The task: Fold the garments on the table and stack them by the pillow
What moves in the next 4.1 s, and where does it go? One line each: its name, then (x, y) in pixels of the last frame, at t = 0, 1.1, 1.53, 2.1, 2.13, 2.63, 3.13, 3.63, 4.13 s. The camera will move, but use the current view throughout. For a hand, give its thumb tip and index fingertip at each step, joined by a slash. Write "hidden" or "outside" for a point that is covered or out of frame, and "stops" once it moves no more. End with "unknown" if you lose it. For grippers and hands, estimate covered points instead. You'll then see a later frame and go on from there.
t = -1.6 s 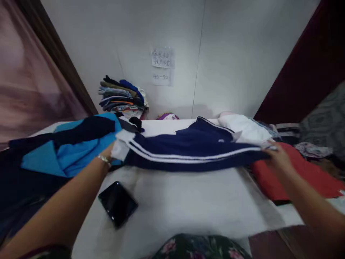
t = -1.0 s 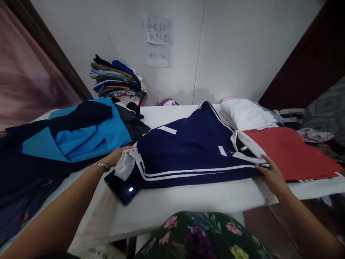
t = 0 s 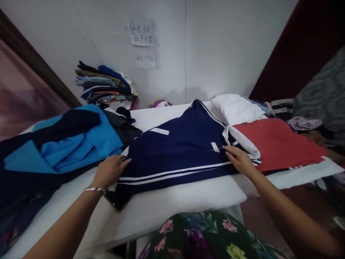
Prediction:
navy jacket with white stripes: (183, 153) (190, 149) (190, 149) (190, 149) (190, 149) (190, 149) (194, 149) (185, 150) (180, 152)
black smartphone: (113, 198) (104, 197) (101, 194) (103, 189) (102, 189) (98, 193) (95, 188) stops
left hand: (130, 160)/(127, 158) (123, 195)/(104, 186) (140, 190)/(118, 178) (133, 195)/(113, 182) (133, 194)/(112, 182) (101, 207)/(76, 198) (123, 175)/(116, 167) (134, 161)/(130, 157) (134, 157)/(131, 157)
right hand: (226, 153)/(222, 149) (214, 159)/(213, 155) (214, 158)/(212, 155) unknown

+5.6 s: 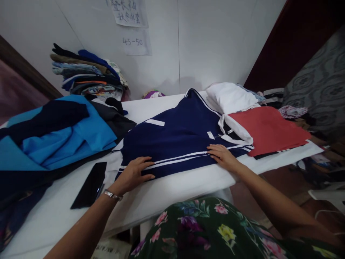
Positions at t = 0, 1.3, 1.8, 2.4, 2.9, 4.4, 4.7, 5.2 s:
left hand: (154, 174)/(154, 164) (177, 126)/(174, 129) (177, 121)/(174, 126) (175, 124)/(173, 125) (173, 124)/(173, 126) (161, 151)/(160, 145) (159, 152)/(156, 144) (151, 126)/(147, 122)
right hand: (211, 155)/(206, 154) (211, 142)/(208, 141) (211, 141)/(209, 145) (211, 136)/(212, 140) (221, 140)/(222, 143) (217, 147)/(213, 140) (188, 143)/(183, 134) (185, 144)/(184, 136)

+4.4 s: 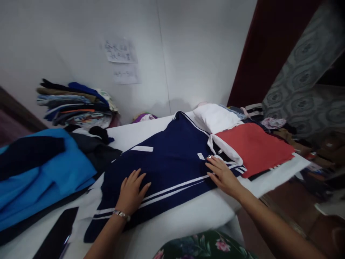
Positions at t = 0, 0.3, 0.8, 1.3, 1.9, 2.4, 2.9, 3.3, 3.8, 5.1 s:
navy jacket with white stripes: (167, 169) (169, 170) (172, 170) (176, 170) (176, 173) (172, 168) (171, 171) (168, 172) (165, 171) (171, 171)
left hand: (149, 184)/(148, 175) (147, 185)/(144, 175) (138, 155)/(134, 150) (149, 162)/(151, 163) (141, 161)/(139, 154) (118, 142)/(116, 141) (117, 151)/(120, 151) (118, 152)/(122, 151) (119, 153)/(122, 152) (115, 146)/(118, 145)
right hand: (210, 173)/(204, 164) (178, 171)/(173, 161) (177, 171)/(175, 161) (177, 171)/(175, 162) (178, 170)/(176, 162) (177, 170)/(175, 162) (177, 170)/(175, 162) (175, 131)/(172, 127) (171, 119)/(167, 118) (201, 131)/(201, 132)

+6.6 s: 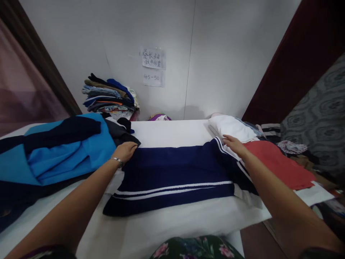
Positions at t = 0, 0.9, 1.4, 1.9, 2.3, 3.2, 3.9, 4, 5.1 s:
left hand: (136, 147)/(138, 146) (140, 144)/(137, 151) (136, 151)/(130, 152) (145, 162)/(143, 159) (135, 165)/(143, 164) (144, 172)/(144, 163) (164, 174)/(165, 168) (180, 179)/(181, 174) (167, 165)/(163, 152)
right hand: (224, 140)/(222, 137) (215, 140)/(217, 139) (222, 145)/(226, 139) (214, 150)/(212, 144) (216, 163)/(210, 160) (223, 171)/(216, 165) (256, 181)/(252, 176) (258, 179)/(254, 176) (239, 183)/(233, 180)

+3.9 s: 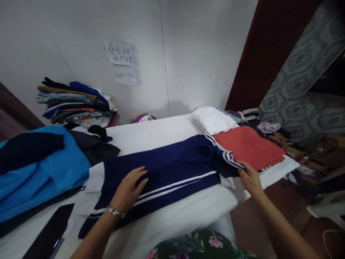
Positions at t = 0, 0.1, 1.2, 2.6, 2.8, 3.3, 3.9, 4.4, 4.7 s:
navy jacket with white stripes: (164, 176) (164, 177) (164, 175) (164, 181) (164, 179) (168, 176) (172, 175) (172, 176) (159, 177)
left hand: (147, 180)/(148, 173) (163, 182)/(165, 176) (143, 172)/(136, 159) unknown
right hand: (237, 167)/(233, 163) (237, 166)/(235, 162) (220, 174)/(215, 171) (195, 143)/(194, 139) (197, 140)/(196, 140) (191, 145)/(189, 140) (184, 171)/(174, 172) (181, 177)/(174, 173) (180, 176)/(174, 174)

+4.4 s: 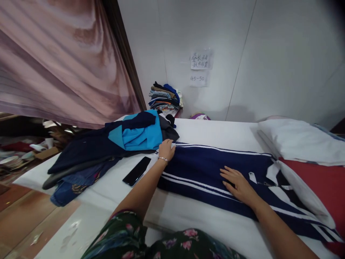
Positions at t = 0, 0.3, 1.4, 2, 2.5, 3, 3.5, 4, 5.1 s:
navy jacket with white stripes: (216, 176) (202, 170) (202, 170) (202, 170) (203, 172) (201, 170) (202, 170) (204, 172) (204, 172)
left hand: (175, 146)/(174, 141) (188, 155)/(186, 150) (182, 153)/(184, 148) (182, 153)/(185, 148) (183, 153)/(185, 148) (183, 153)/(185, 149) (183, 154)/(186, 149) (183, 154)/(186, 149) (204, 169)/(206, 166)
right hand: (225, 182)/(218, 175) (224, 181)/(218, 176) (238, 172)/(235, 165) (296, 181)/(298, 173) (293, 183)/(294, 176) (298, 173)/(297, 177) (298, 179)/(296, 174) (246, 176)/(247, 168) (242, 179)/(238, 173)

